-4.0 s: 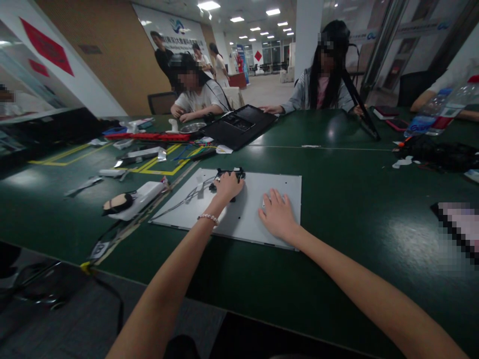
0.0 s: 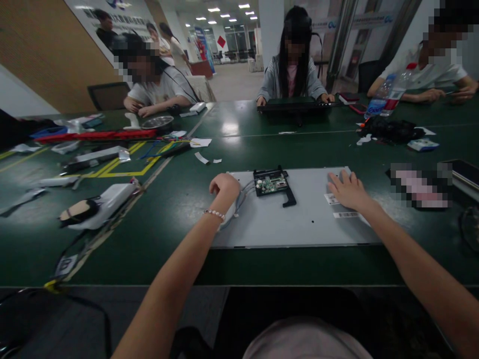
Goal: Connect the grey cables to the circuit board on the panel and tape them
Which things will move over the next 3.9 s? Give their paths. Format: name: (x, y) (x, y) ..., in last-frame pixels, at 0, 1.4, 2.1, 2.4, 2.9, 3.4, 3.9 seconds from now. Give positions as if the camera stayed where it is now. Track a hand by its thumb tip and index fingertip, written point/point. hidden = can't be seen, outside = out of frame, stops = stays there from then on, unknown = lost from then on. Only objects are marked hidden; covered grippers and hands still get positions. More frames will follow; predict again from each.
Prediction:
green circuit board in black bracket: (271, 183) (271, 183) (271, 183) (272, 183) (285, 191) (291, 197) (292, 200)
grey cable bundle: (239, 202) (246, 183) (239, 206) (239, 206) (246, 211) (249, 214) (251, 217)
left hand: (234, 185)/(228, 189) (235, 186)/(234, 188) (255, 174)/(253, 159) (259, 192)/(266, 167) (271, 201)/(281, 173) (272, 207)/(288, 177) (272, 209)/(287, 175)

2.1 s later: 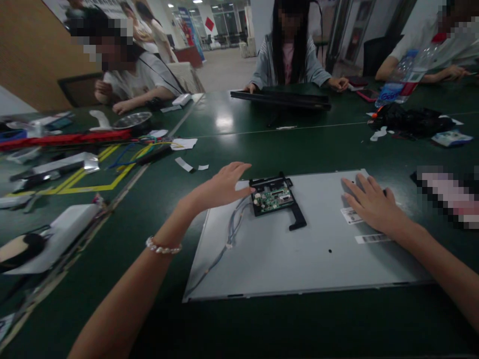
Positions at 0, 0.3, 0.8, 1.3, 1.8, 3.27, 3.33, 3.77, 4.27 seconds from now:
green circuit board in black bracket: (272, 197) (273, 197) (290, 208) (298, 215) (299, 217) (302, 220) stops
grey cable bundle: (231, 233) (231, 233) (241, 243) (245, 247) (248, 253) stops
left hand: (252, 189)/(248, 168) (258, 214)/(265, 177) (274, 227)/(284, 185) (275, 235)/(294, 192) (276, 237)/(293, 190) (276, 242)/(298, 194) stops

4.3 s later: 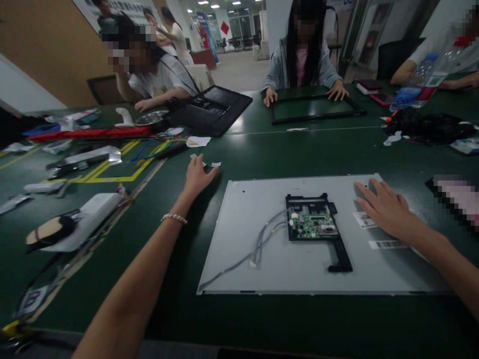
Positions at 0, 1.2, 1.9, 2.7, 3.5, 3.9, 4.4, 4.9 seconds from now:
long white tape strip: (196, 159) hidden (201, 162) (219, 159) (256, 189) stops
short white tape piece: (216, 165) hidden hidden hidden hidden (201, 167) (202, 165) (204, 162)

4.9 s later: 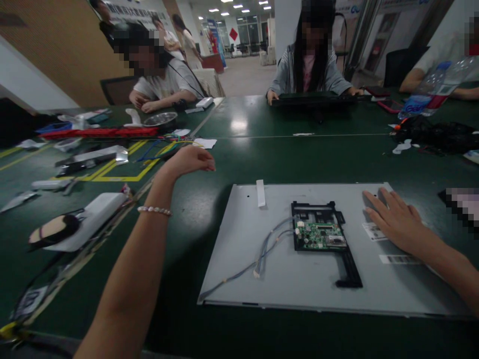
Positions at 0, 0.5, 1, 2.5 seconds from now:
short white tape piece: (210, 165) (302, 193) (337, 230) hidden
left hand: (213, 167)/(214, 166) (302, 193)/(300, 194) (339, 225)/(334, 229) (303, 225)/(308, 220)
right hand: (370, 213)/(367, 196) (368, 212)/(360, 192) (355, 250)/(343, 247) (326, 204)/(320, 206)

